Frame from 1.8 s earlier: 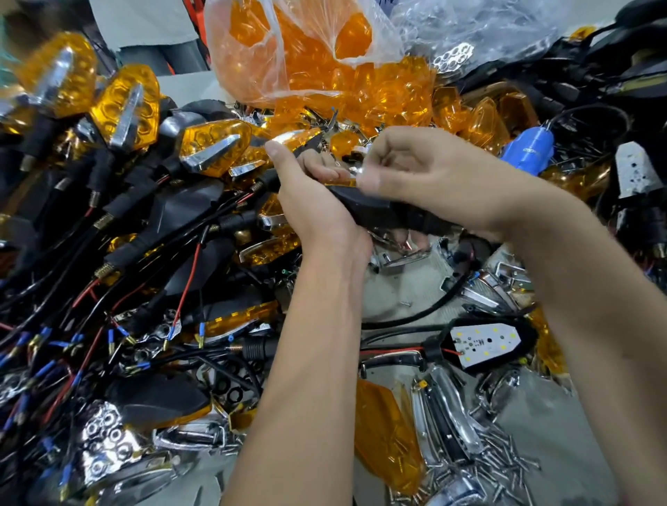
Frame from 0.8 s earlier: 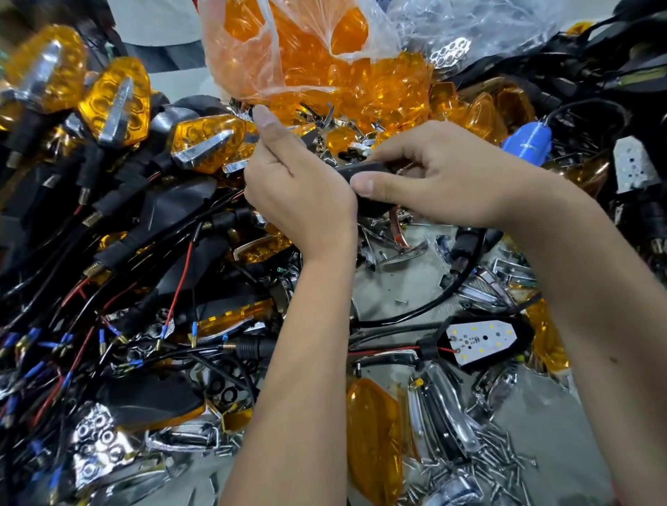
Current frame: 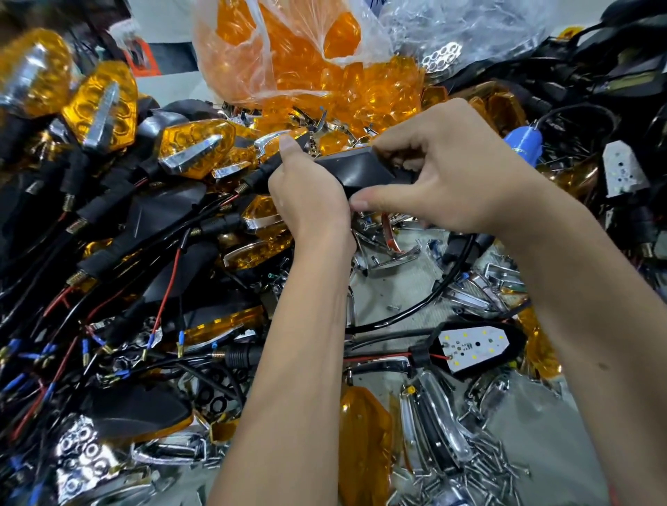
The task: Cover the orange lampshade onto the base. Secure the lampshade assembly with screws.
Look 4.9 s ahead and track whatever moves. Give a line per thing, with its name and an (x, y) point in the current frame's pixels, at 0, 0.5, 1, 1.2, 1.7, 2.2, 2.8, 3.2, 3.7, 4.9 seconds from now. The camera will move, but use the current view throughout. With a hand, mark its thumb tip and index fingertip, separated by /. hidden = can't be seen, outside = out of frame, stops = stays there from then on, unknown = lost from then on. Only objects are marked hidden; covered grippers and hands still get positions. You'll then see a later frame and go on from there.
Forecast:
black and orange turn signal light: (356, 172) (353, 169) (346, 153) (344, 159) (304, 170) (294, 172) (353, 205) (374, 212) (381, 220) (389, 214)
small silver screw: (394, 307) (394, 307) (394, 307) (394, 307) (394, 307) (386, 251) (377, 178) (369, 170) (377, 183) hidden
blue electric screwdriver: (522, 148) (522, 148) (522, 148) (522, 148) (522, 148) (522, 148) (522, 148) (522, 148) (522, 148) (478, 187)
left hand: (280, 143)/(316, 170) (276, 131)/(325, 158) (367, 118)/(365, 110) (369, 136)/(358, 120) (325, 152)/(304, 132) (300, 127)/(290, 131) (337, 140)/(363, 176) (356, 148)/(384, 182) (361, 155)/(398, 188) (375, 154)/(404, 186)
right hand: (347, 197)/(391, 193) (351, 178)/(409, 187) (345, 173)/(395, 198) (335, 175)/(394, 204) (409, 243)/(418, 259) (404, 298)/(398, 303) (381, 178)/(387, 175) (386, 174)/(377, 168) (377, 181)/(382, 185) (439, 176)/(528, 158)

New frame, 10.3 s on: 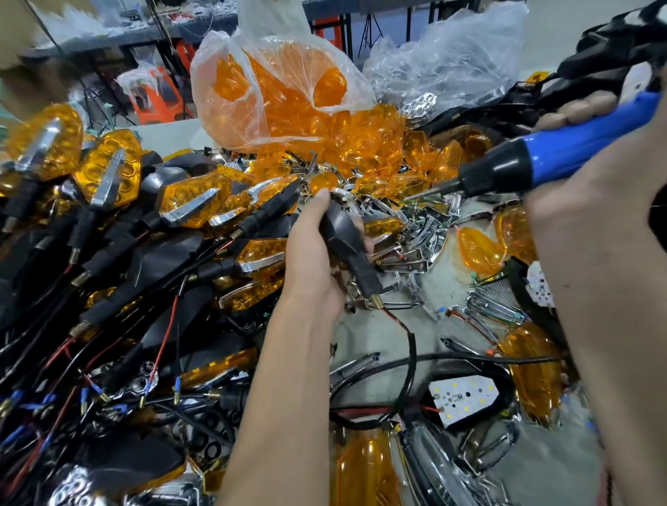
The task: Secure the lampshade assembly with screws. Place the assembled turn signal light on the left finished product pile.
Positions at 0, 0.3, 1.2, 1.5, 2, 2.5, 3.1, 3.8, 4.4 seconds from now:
black and orange turn signal light: hidden hidden (364, 236) (363, 238) (364, 228) (429, 161) (276, 106) (226, 167) (221, 184)
blue electric screwdriver: hidden hidden (439, 206) (444, 210) (460, 211) stops
orange lampshade: (480, 250) (480, 250) (480, 250) (480, 250) (480, 250) (480, 250) (480, 250) (480, 250) (467, 252)

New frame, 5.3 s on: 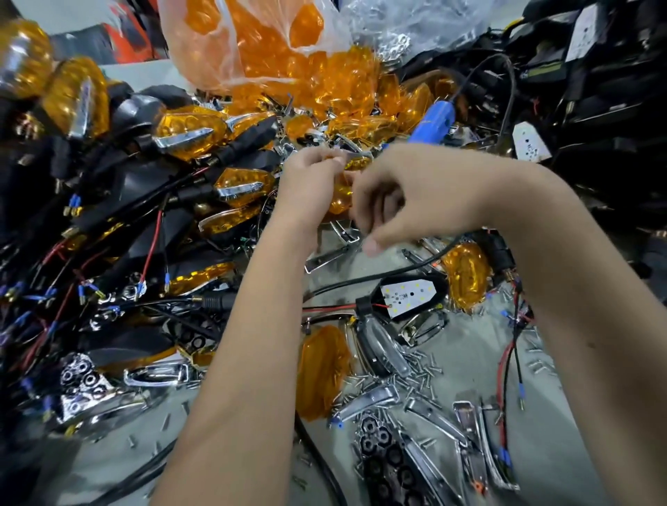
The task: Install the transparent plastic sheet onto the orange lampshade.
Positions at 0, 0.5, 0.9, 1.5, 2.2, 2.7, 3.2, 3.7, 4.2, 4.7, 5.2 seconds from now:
orange lampshade: (342, 190) (330, 193) (319, 192) (308, 186) (312, 166) (323, 170) (328, 162) (326, 159) stops
shiny plastic trim strip: (373, 346) (359, 323) (345, 277) (338, 306) (338, 136) (343, 123) (349, 125) (338, 138) (336, 142) (335, 149) (336, 150)
left hand: (334, 166)/(348, 160) (328, 161)/(328, 159) (313, 155)/(317, 157) (295, 141)/(322, 156) (299, 142)/(320, 136) (302, 142)/(318, 157) (305, 165)/(324, 154) (301, 166)/(317, 149) (297, 166)/(316, 147) (313, 140)/(320, 152) (322, 147)/(320, 140)
right hand: (361, 258)/(364, 237) (360, 323)/(346, 273) (339, 261)/(340, 256) (332, 285)/(330, 278) (349, 135)/(348, 131) (367, 120)/(361, 115) (375, 122)/(369, 127) (364, 137)/(357, 135) (362, 145)/(353, 139) (356, 151)/(349, 148) (348, 144)/(354, 152)

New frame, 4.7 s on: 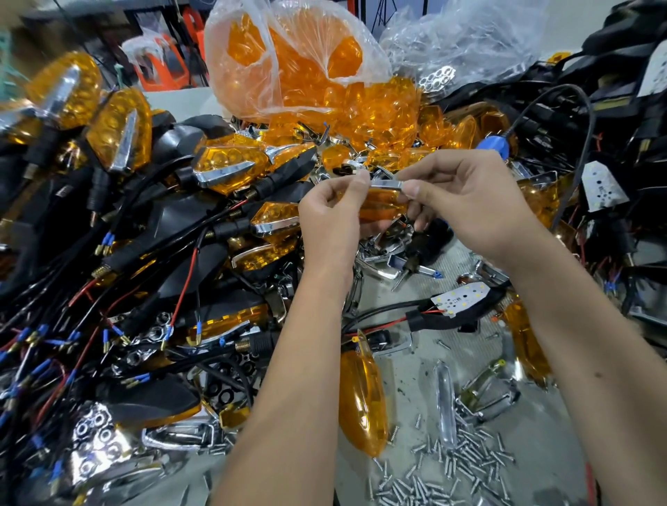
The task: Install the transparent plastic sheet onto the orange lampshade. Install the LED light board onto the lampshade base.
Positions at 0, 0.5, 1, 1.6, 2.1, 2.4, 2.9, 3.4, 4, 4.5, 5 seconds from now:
blue electric screwdriver: (492, 149) (492, 149) (492, 149) (492, 149) (469, 178) (449, 183) (510, 161) stops
orange lampshade: (377, 203) (373, 194) (368, 198) (396, 191) (455, 232) (409, 260) stops
shiny plastic trim strip: (384, 185) (385, 186) (383, 190) (402, 197) hidden hidden hidden hidden hidden hidden hidden
black lamp base with LED board: (603, 187) (603, 187) (603, 187) (603, 187) (603, 187) (603, 187) (617, 173) (488, 174) (377, 191) (407, 186) (402, 212)
left hand: (360, 174)/(365, 187) (369, 182)/(368, 175) (376, 184)/(366, 174) (378, 167)/(386, 167) (429, 254)/(420, 213) (388, 220)/(396, 210) (512, 194)/(526, 196) (480, 135)/(489, 156) (361, 172)/(378, 164) (411, 195)/(421, 173) (388, 174)/(401, 175)
right hand: (407, 188)/(399, 184) (399, 181)/(403, 188) (394, 184)/(389, 204) (418, 194)/(436, 195) (450, 236)/(466, 230) (409, 214)/(434, 221) (591, 195)/(597, 153) (513, 123)/(492, 125) (408, 164)/(406, 198) (405, 183)/(408, 202) (393, 186)/(409, 207)

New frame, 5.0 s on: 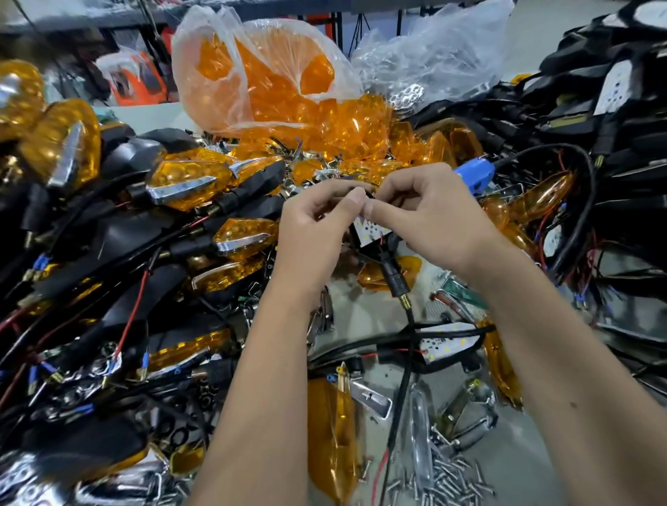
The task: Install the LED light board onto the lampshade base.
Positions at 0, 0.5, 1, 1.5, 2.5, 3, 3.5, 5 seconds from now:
black lamp base with LED board: (369, 227) (359, 221) (359, 221) (357, 219) (371, 206) (369, 212) (370, 213) (373, 258)
left hand: (355, 189)/(369, 190) (343, 189)/(361, 190) (341, 190)/(357, 191) (342, 186)/(360, 188) (367, 219)/(373, 225) (369, 211)/(372, 230) (366, 203)/(362, 230) (386, 236)/(393, 225)
right hand: (361, 201)/(378, 222) (367, 212)/(366, 209) (369, 217)/(373, 212) (370, 217)/(382, 212) (383, 187)/(379, 183) (385, 172)/(383, 188) (380, 178)/(380, 185) (376, 222)/(381, 211)

